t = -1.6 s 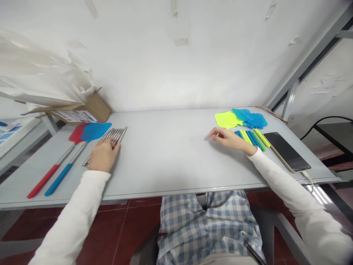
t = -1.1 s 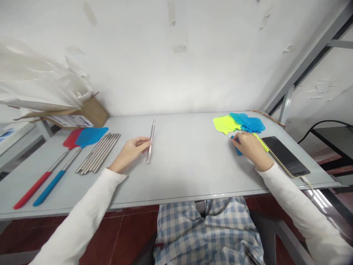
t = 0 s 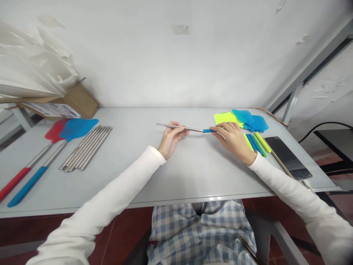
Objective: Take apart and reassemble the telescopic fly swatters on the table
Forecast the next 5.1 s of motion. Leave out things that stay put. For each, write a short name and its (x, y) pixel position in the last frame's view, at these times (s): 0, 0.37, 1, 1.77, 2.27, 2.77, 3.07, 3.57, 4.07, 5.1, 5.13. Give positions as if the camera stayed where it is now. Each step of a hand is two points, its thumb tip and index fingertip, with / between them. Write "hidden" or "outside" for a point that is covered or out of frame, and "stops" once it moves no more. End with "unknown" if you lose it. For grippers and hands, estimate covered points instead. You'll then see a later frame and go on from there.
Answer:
telescopic metal rod: (182, 128) (181, 128) (186, 127) (193, 125) (192, 128) (191, 126) (190, 125) (186, 127) (160, 123) (53, 154) (53, 154)
blue handle grip: (213, 131) (212, 130) (184, 149) (176, 132) (176, 135) (175, 134) (166, 134) (162, 135) (146, 133) (75, 168) (73, 169)
blue mesh swatter head: (242, 116) (242, 116) (242, 116) (248, 110) (220, 110) (222, 110) (223, 110) (220, 114) (192, 100) (74, 127) (73, 128)
left hand: (184, 128)/(179, 127) (185, 127)/(179, 127) (190, 128)/(188, 130) (188, 130)/(189, 128) (187, 131)/(188, 128) (185, 130)/(187, 127) (184, 129)/(186, 126) (182, 129)/(186, 126) (157, 127)/(157, 127) (57, 160)/(52, 162) (58, 160)/(54, 162)
right hand: (213, 133)/(209, 130) (214, 132)/(210, 130) (218, 118)/(218, 121) (248, 105)/(252, 101) (220, 115)/(222, 114) (221, 116)/(224, 114) (220, 117)/(222, 114) (216, 121)/(218, 115) (219, 118)/(216, 116) (212, 130)/(216, 124) (212, 130)/(216, 124)

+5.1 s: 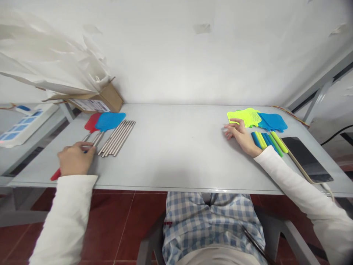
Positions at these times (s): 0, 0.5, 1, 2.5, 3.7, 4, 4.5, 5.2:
blue handle grip: (111, 154) (83, 167) stops
telescopic metal rod: hidden (128, 133) hidden (199, 124) (199, 125) (196, 122) (192, 122) (204, 122)
blue handle grip: (256, 140) (256, 140) (256, 142) (225, 127) (220, 134) (205, 136) (194, 135) (180, 127)
blue mesh swatter head: (269, 121) (269, 121) (269, 121) (269, 121) (269, 121) (269, 121) (270, 119) (240, 108)
left hand: (96, 147)/(93, 148) (127, 141)/(122, 137) unknown
right hand: (227, 127)/(231, 121) (227, 127)/(230, 123) (257, 133)/(260, 136) (227, 129)/(215, 121) (216, 136)/(211, 130) (250, 112)/(254, 108) (268, 117)/(288, 113) (240, 113)/(243, 111)

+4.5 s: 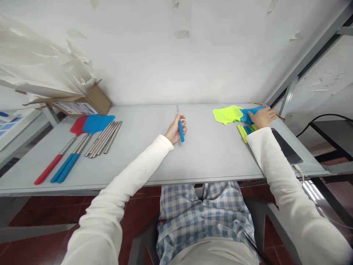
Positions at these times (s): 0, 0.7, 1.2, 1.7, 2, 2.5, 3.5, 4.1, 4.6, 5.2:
telescopic metal rod: (179, 120) (191, 119) (189, 118) (189, 118) (187, 122) stops
blue handle grip: (181, 131) (167, 125) (164, 125) (165, 126) (162, 126) (161, 127) (156, 122) (157, 125) stops
blue mesh swatter head: (252, 114) (222, 105) (217, 107) (218, 107) (217, 117) (219, 118) stops
left hand: (181, 109)/(185, 118) (190, 123)/(188, 121) (187, 122)/(186, 120) (187, 123)/(186, 120) stops
right hand: (250, 113)/(266, 108) (223, 109)/(225, 107) (219, 114)/(221, 110) (219, 115)/(221, 110) (216, 123)/(218, 112) (216, 120)/(217, 116) stops

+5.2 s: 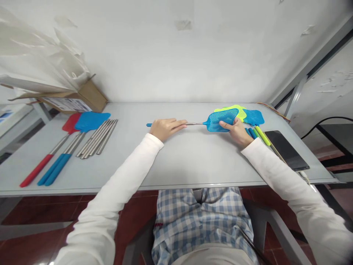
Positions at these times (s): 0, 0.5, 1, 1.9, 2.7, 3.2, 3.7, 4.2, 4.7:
telescopic metal rod: (188, 124) (189, 125) (190, 126) (172, 138) (50, 149) (76, 138) (78, 142) stops
blue handle grip: (156, 125) (156, 125) (156, 126) (134, 150) (3, 194) (44, 174) (52, 173) (60, 171) (60, 171)
blue mesh swatter head: (222, 121) (221, 124) (221, 124) (203, 125) (77, 124) (92, 120) stops
telescopic metal rod: hidden hidden hidden (109, 136) (109, 136) (109, 136) (109, 136) (109, 136) (116, 131)
left hand: (185, 124)/(184, 123) (187, 126)/(186, 124) (190, 127)/(188, 126) (170, 141)/(171, 138) (55, 151)/(50, 153) (80, 142)/(71, 143) (75, 140)/(68, 138) (102, 146)/(89, 142) (118, 138)/(117, 133)
right hand: (219, 122)/(219, 119) (216, 126)/(218, 124) (215, 127)/(215, 123) (211, 131)/(214, 132) (207, 133)/(202, 137) (207, 133)/(203, 138) (207, 133)/(203, 138) (222, 133)/(218, 136) (253, 139)/(250, 134)

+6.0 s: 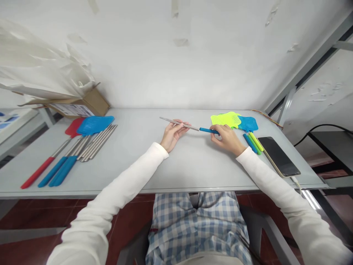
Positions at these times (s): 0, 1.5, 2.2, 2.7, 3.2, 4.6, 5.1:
telescopic metal rod: (180, 124) (183, 128) (179, 118) (188, 123) (192, 132) (189, 123) (186, 125)
blue handle grip: (210, 131) (204, 135) (179, 142) (165, 132) (168, 133) (165, 131) (160, 131)
blue mesh swatter head: (248, 124) (248, 124) (248, 123) (249, 122) (250, 120) (218, 108) (216, 118)
left hand: (183, 124)/(180, 123) (193, 133)/(191, 131) (183, 119)/(186, 122) (185, 128)/(187, 126) (189, 134)/(188, 132) (183, 127)/(186, 121) (181, 128)/(184, 123)
right hand: (212, 134)/(210, 132) (206, 140)/(204, 136) (243, 123)/(256, 118) (248, 123)/(254, 123) (243, 123)/(260, 118) (219, 119)/(222, 114) (215, 131)/(215, 123)

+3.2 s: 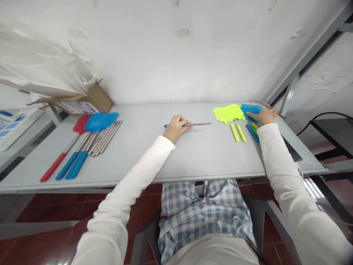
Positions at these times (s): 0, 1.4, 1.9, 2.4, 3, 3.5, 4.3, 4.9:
telescopic metal rod: (196, 124) (193, 116) (189, 118) (194, 126) (195, 126) (148, 126) (85, 139) (85, 140)
blue handle grip: (173, 126) (170, 124) (165, 124) (169, 128) (168, 129) (127, 136) (55, 170) (69, 169)
blue mesh swatter head: (252, 111) (220, 100) (219, 109) (224, 122) (225, 123) (177, 109) (102, 121) (102, 121)
left hand: (193, 126)/(191, 125) (187, 120)/(189, 115) (185, 121)/(187, 116) (190, 127)/(192, 124) (192, 128)/(194, 125) (144, 131)/(145, 128) (84, 140)/(79, 144) (105, 139)/(99, 136)
right hand: (245, 114)/(262, 109) (223, 110)/(224, 105) (218, 122)/(218, 115) (220, 119)/(220, 115) (220, 120)/(219, 114) (228, 115)/(218, 116) (219, 124)/(215, 127) (219, 125)/(215, 128)

